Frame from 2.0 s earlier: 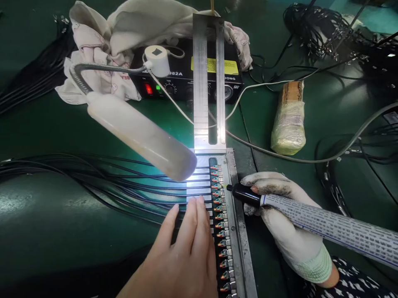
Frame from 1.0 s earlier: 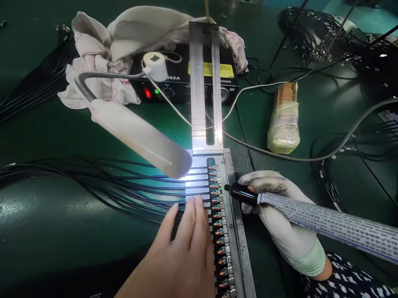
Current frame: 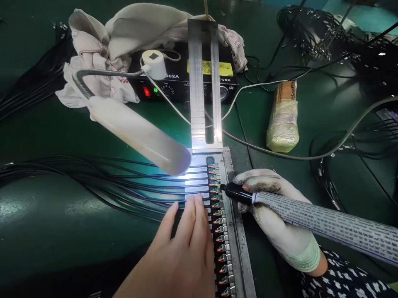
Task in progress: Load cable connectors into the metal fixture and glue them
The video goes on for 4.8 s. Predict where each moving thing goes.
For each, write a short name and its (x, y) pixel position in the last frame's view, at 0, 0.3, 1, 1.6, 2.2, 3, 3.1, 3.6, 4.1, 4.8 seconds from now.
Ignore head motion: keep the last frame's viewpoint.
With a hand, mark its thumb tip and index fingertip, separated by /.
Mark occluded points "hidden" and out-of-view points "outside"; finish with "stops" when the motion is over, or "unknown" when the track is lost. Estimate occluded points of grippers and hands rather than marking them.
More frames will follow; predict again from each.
glue dispensing pen with patterned barrel and black tip: (310, 217) (312, 217) (322, 211) (323, 240) (329, 243) (330, 238) (330, 239) (333, 244) (334, 240) (340, 261)
left hand: (202, 260)/(216, 219) (206, 260)/(216, 219) (211, 254)/(216, 217) (213, 259)/(213, 221) (209, 261)/(212, 220) (210, 260)/(213, 220) (211, 260)/(213, 220) (212, 257)/(213, 217) (216, 254)/(213, 217) (211, 256)/(212, 217)
right hand: (244, 204)/(246, 191) (251, 203)/(251, 191) (272, 197)/(262, 187) (254, 219)/(252, 205) (258, 218)/(254, 208) (255, 217)/(254, 205) (255, 216)/(253, 204) (259, 218)/(256, 209) (255, 217)/(255, 205) (255, 231)/(256, 217)

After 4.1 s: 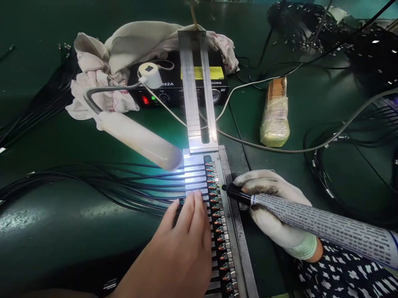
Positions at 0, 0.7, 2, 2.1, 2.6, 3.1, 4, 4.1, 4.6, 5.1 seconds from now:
glue dispensing pen with patterned barrel and black tip: (311, 219) (317, 236) (315, 238) (314, 237) (314, 234) (330, 254) (328, 254) (328, 254) (325, 252) (323, 249)
left hand: (214, 241)/(212, 211) (210, 244)/(211, 210) (211, 244)/(210, 210) (211, 244)/(210, 211) (208, 246)/(210, 211) (204, 248)/(211, 210) stops
right hand: (247, 206)/(245, 194) (248, 218)/(246, 205) (251, 218)/(247, 208) (250, 217)/(246, 207) (248, 213)/(246, 203) (266, 231)/(264, 218) (252, 230)/(251, 218) (253, 230)/(251, 219) (253, 228)/(251, 218) (251, 225)/(250, 215)

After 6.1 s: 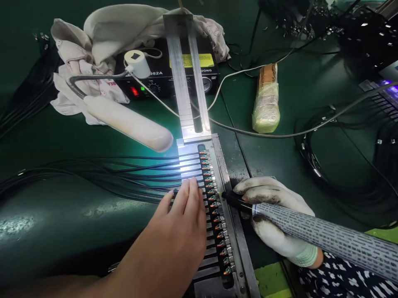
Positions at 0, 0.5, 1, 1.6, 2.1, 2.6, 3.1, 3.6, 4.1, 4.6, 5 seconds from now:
glue dispensing pen with patterned barrel and black tip: (311, 230) (310, 229) (310, 228) (305, 224) (313, 241) (313, 239) (319, 246) (318, 243) (314, 241) (320, 260) (318, 256)
left hand: (201, 233)/(206, 196) (200, 234)/(206, 196) (201, 233)/(205, 197) (201, 235)/(206, 195) (199, 241)/(205, 195) (200, 235)/(206, 195) (204, 267)/(206, 222) (205, 265)/(206, 222) (209, 266)/(207, 220) (205, 265)/(207, 221) (205, 268)/(207, 222)
right hand: (246, 215)/(244, 202) (245, 216)/(243, 203) (246, 218)/(245, 204) (244, 212)/(243, 198) (252, 232)/(251, 214) (246, 224)/(245, 210) (250, 229)/(248, 215) (249, 226)/(247, 213) (248, 226)/(248, 211) (251, 243)/(249, 222) (250, 241)/(249, 220)

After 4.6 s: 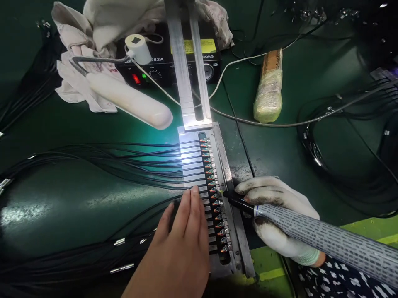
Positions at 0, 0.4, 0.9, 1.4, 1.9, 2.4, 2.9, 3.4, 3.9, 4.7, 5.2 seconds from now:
glue dispensing pen with patterned barrel and black tip: (311, 233) (309, 230) (311, 232) (308, 226) (321, 249) (315, 245) (316, 247) (314, 245) (310, 239) (321, 259) (321, 260)
left hand: (203, 243)/(206, 205) (203, 246)/(206, 205) (205, 244)/(206, 205) (202, 244)/(205, 202) (205, 244)/(207, 203) (205, 244)/(206, 203) (202, 245)/(206, 202) (202, 245)/(208, 203) (202, 245)/(207, 202) (199, 247)/(208, 202) (219, 281)/(213, 230)
right hand: (247, 221)/(245, 202) (246, 219)/(245, 200) (249, 223)/(247, 205) (247, 213)/(245, 201) (262, 235)/(260, 215) (252, 224)/(247, 211) (257, 228)/(249, 216) (256, 230)/(251, 215) (251, 225)/(248, 210) (258, 236)/(251, 221) (262, 241)/(253, 224)

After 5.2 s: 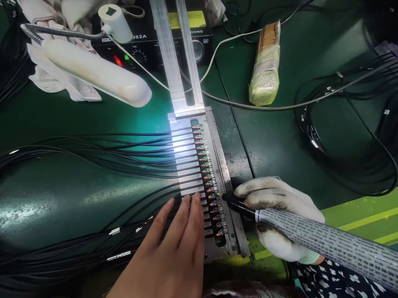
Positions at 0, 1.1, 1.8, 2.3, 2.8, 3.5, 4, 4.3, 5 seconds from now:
glue dispensing pen with patterned barrel and black tip: (312, 237) (307, 230) (318, 251) (319, 253) (320, 254) (315, 247) (332, 271) (333, 283) (337, 283)
left hand: (212, 262)/(207, 216) (207, 250)/(208, 215) (206, 257)/(210, 219) (205, 256)/(211, 218) (204, 254)/(209, 217) (205, 253)/(211, 217) (207, 258)/(210, 220) (204, 268)/(210, 227) (205, 266)/(212, 227)
right hand: (253, 223)/(245, 207) (249, 217)/(242, 201) (251, 235)/(246, 214) (256, 235)/(249, 219) (256, 238)/(248, 218) (253, 233)/(248, 214) (261, 251)/(259, 223) (257, 254)/(254, 233) (257, 254)/(253, 233)

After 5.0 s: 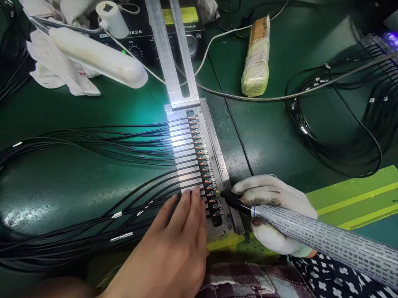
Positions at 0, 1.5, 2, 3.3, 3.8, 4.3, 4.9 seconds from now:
glue dispensing pen with patterned barrel and black tip: (311, 233) (313, 236) (318, 245) (317, 247) (314, 246) (312, 242) (316, 247)
left hand: (202, 242)/(208, 209) (203, 242)/(208, 207) (204, 248)/(212, 214) (205, 250)/(213, 217) (206, 247)/(213, 213) (205, 249)/(213, 217) (204, 249)/(212, 216)
right hand: (246, 220)/(242, 204) (247, 220)/(243, 206) (249, 225)/(244, 210) (251, 230)/(245, 213) (248, 229)/(244, 212) (247, 223)/(243, 209) (250, 227)/(245, 214)

